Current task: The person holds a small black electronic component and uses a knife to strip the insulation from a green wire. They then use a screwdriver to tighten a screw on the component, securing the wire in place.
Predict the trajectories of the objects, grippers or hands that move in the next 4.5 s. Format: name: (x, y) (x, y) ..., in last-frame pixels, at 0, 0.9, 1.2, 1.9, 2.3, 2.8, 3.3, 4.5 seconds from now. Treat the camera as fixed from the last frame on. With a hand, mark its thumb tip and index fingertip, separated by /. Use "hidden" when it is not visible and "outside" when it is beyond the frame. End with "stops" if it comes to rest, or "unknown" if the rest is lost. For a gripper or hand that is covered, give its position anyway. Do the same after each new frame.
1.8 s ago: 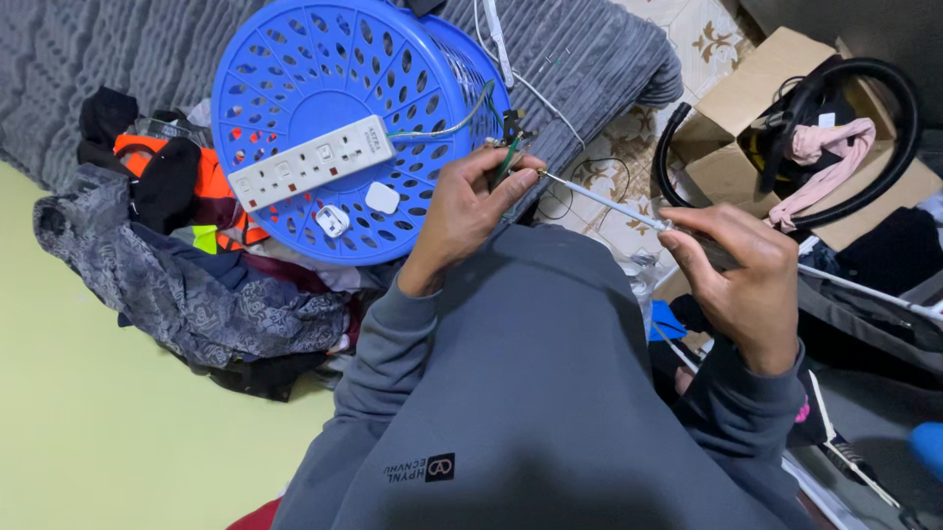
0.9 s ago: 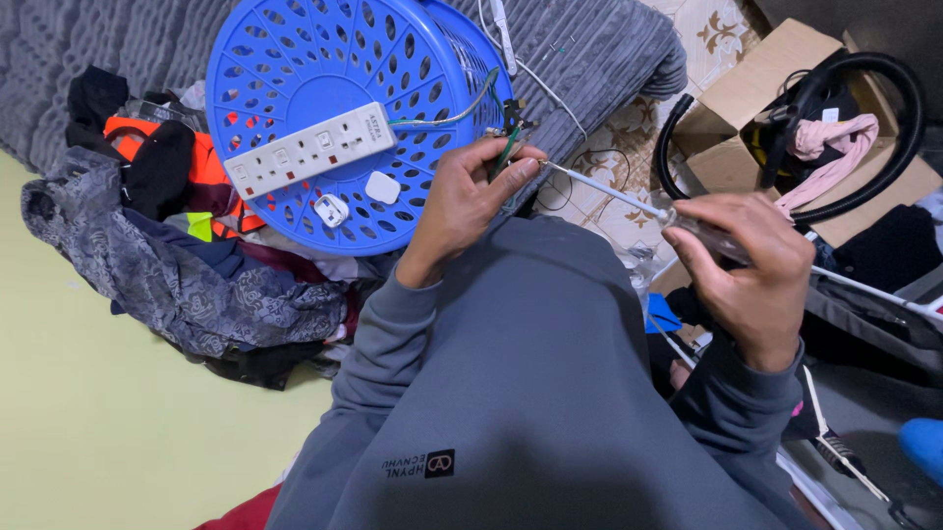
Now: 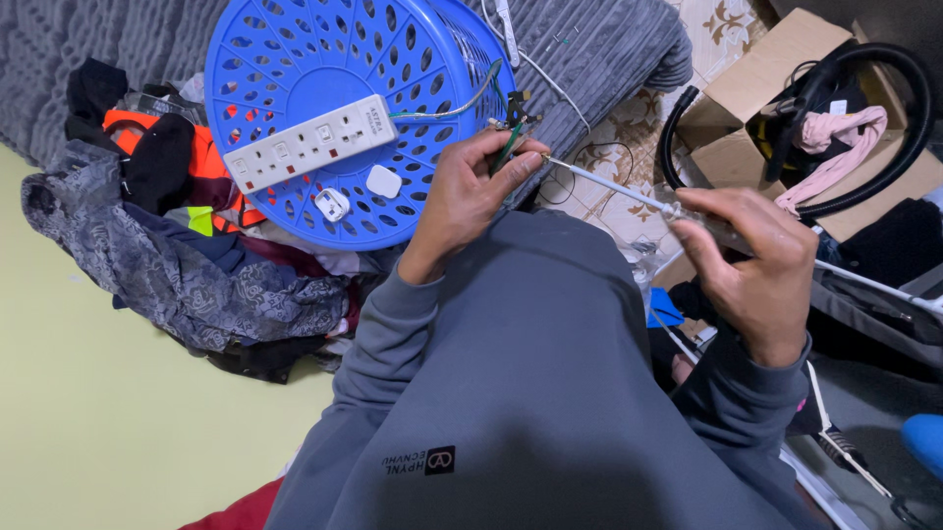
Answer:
screwdriver with clear handle: (662, 208) (660, 208) (656, 214) (651, 141) (602, 167) (597, 165) (662, 149) (648, 134)
small black plug component with green wire: (517, 113) (518, 119) (520, 122) (544, 132) (555, 155) (562, 154) (577, 156) (581, 147)
left hand: (537, 161)/(539, 152) (535, 165)/(538, 156) (539, 167)/(542, 156) (554, 178)/(557, 172) (567, 192)/(568, 189) (567, 195)/(564, 188) (565, 184)/(571, 168) (539, 185)/(562, 158)
right hand: (675, 220)/(688, 197) (671, 231)/(696, 198) (661, 230)/(677, 207) (597, 175)/(608, 170) (583, 163)/(595, 144) (589, 164)/(598, 154) (600, 183)/(600, 181) (604, 165)/(594, 171)

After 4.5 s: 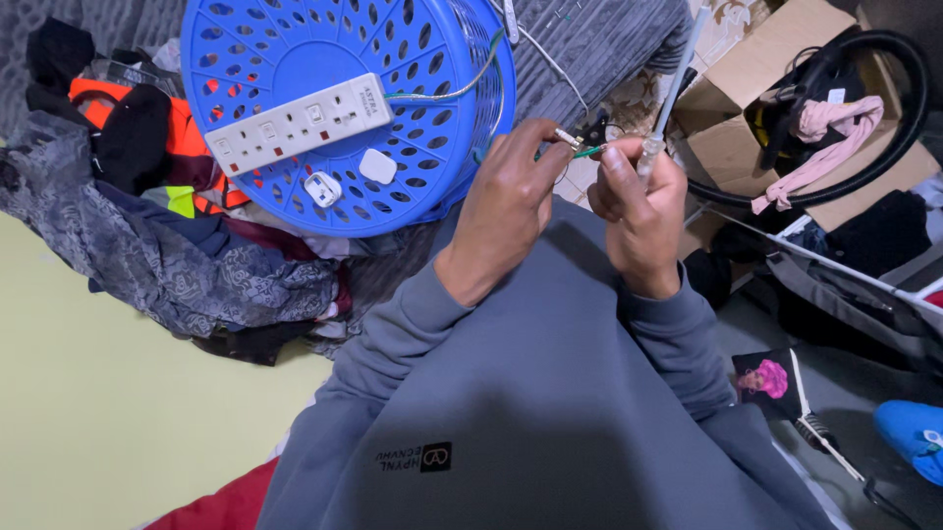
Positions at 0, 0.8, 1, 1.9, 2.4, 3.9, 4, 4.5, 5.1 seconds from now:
screwdriver with clear handle: (662, 124) (668, 133) (672, 132) (631, 183) (619, 172) (609, 222) (644, 211) (670, 153) (659, 219)
small black plug component with green wire: (591, 135) (586, 139) (587, 137) (585, 147) (586, 150) (584, 165) (584, 162) (604, 162) (595, 158)
left hand: (545, 174)/(571, 146) (575, 177)/(576, 160) (573, 175)/(573, 158) (578, 187)/(579, 171) (581, 186)/(582, 166) (578, 203)/(579, 190) (574, 194)/(578, 178) (580, 188)/(589, 170) (586, 196)/(588, 181)
right hand: (614, 155)/(603, 160) (602, 167)/(602, 166) (608, 162)/(604, 162) (596, 169)/(610, 162) (598, 171)/(618, 166) (601, 190)/(608, 181) (597, 191)/(610, 184) (617, 174)/(613, 183) (620, 175)/(637, 166)

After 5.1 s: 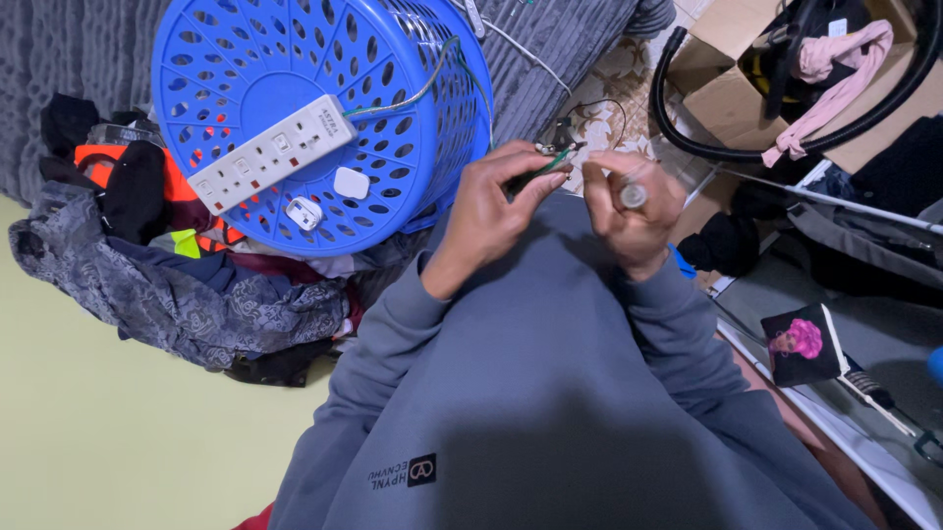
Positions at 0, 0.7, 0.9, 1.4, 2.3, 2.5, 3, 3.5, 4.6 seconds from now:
screwdriver with clear handle: (632, 194) (596, 201) (587, 201) (615, 166) (639, 141) (634, 140) (630, 149) (609, 217) (575, 185)
small black plug component with green wire: (561, 141) (559, 149) (558, 148) (558, 143) (561, 144) (561, 146) (560, 148) (562, 161) (558, 160)
left hand: (559, 181)/(559, 166) (556, 185)/(556, 170) (559, 187)/(556, 171) (557, 181)/(556, 163) (560, 181)/(558, 163) (560, 181)/(558, 163) (558, 185)/(554, 171) (561, 205)/(569, 199) (549, 192)/(557, 174)
right hand: (584, 155)/(599, 144) (582, 160)/(586, 158) (578, 162)/(581, 157) (576, 162)/(585, 153) (577, 166)/(581, 162) (575, 168)/(585, 167) (601, 162)/(590, 186) (580, 178)/(587, 171) (577, 193)/(580, 179)

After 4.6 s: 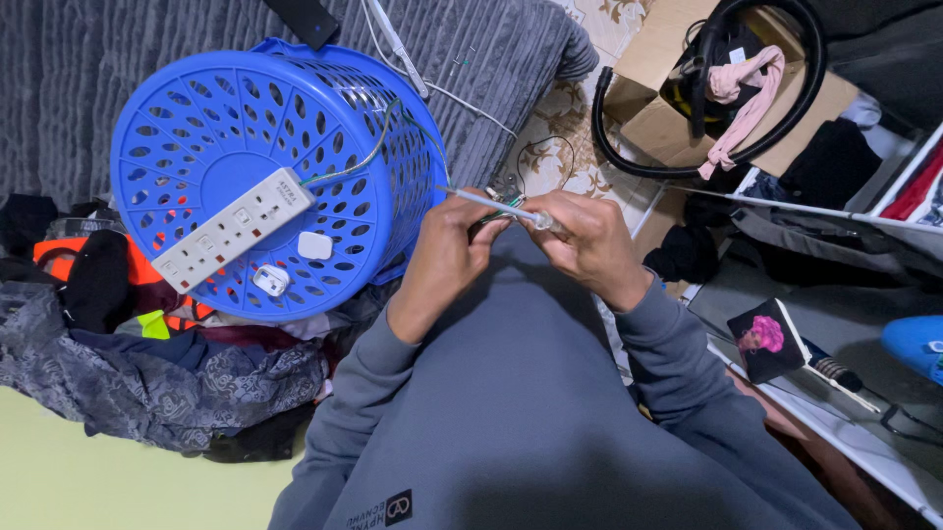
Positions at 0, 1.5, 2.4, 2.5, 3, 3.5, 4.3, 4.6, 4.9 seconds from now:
screwdriver with clear handle: (523, 215) (555, 168) (575, 187) (574, 187) (574, 181) (598, 164) (581, 163) stops
small black plug component with green wire: (505, 194) (504, 174) (478, 165) (474, 165) (474, 172) (490, 170) (497, 173) stops
left hand: (502, 224)/(506, 207) (500, 210)/(500, 187) (500, 206)/(511, 197) (500, 205)/(509, 198) (503, 209)/(509, 201) (496, 201)/(511, 201) (504, 201)/(502, 189) stops
right hand: (526, 221)/(526, 209) (524, 187)/(528, 195) (525, 216)/(526, 194) (516, 217)/(524, 193) (516, 211)/(525, 195) (539, 196)/(547, 181) (527, 193)/(534, 179) stops

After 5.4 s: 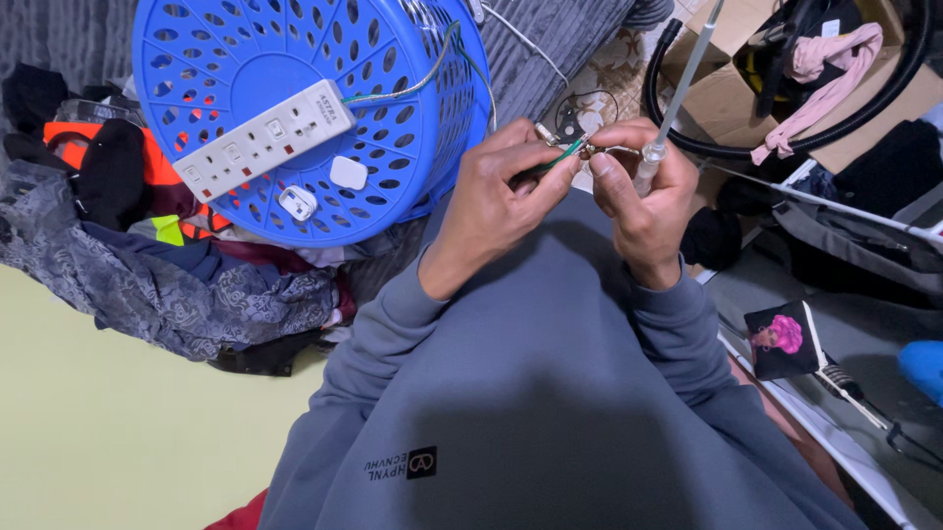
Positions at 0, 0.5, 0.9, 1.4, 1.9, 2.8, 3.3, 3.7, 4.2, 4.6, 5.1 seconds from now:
screwdriver with clear handle: (663, 130) (668, 131) (675, 137) (670, 138) (663, 134) (622, 175) (614, 178) stops
small black plug component with green wire: (569, 130) (568, 125) (570, 118) (568, 118) (566, 119) (508, 80) stops
left hand: (572, 164)/(570, 151) (571, 165)/(569, 146) (571, 163)/(567, 146) (574, 170)/(569, 145) (574, 168)/(567, 141) (524, 117)/(510, 96) (514, 117)/(502, 97) stops
right hand: (599, 160)/(602, 141) (595, 158)/(606, 142) (597, 153)/(607, 141) (590, 159)/(604, 145) (589, 158)/(600, 143) (641, 207)/(654, 178) (629, 209)/(637, 171) (629, 212)/(633, 166) (629, 212)/(632, 169) (629, 212)/(634, 169) (631, 210)/(641, 172)

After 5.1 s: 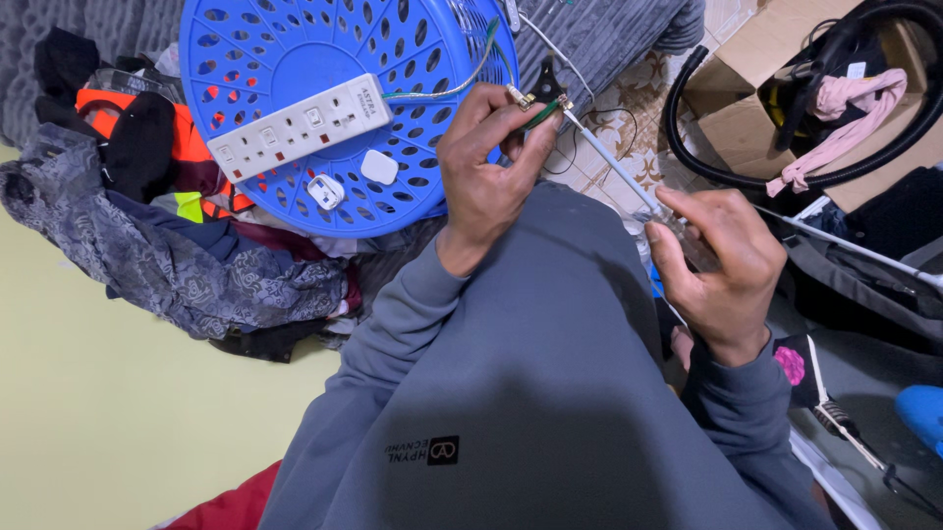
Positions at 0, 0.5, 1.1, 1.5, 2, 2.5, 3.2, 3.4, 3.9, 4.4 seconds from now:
right hand: (654, 227)/(669, 191) (668, 212)/(672, 192) (654, 218)/(679, 208) (663, 209)/(676, 194) (662, 214)/(681, 206) (643, 221)/(677, 198) (649, 223)/(687, 199) (662, 218)/(685, 205) (663, 218)/(689, 211) (671, 210)/(672, 204)

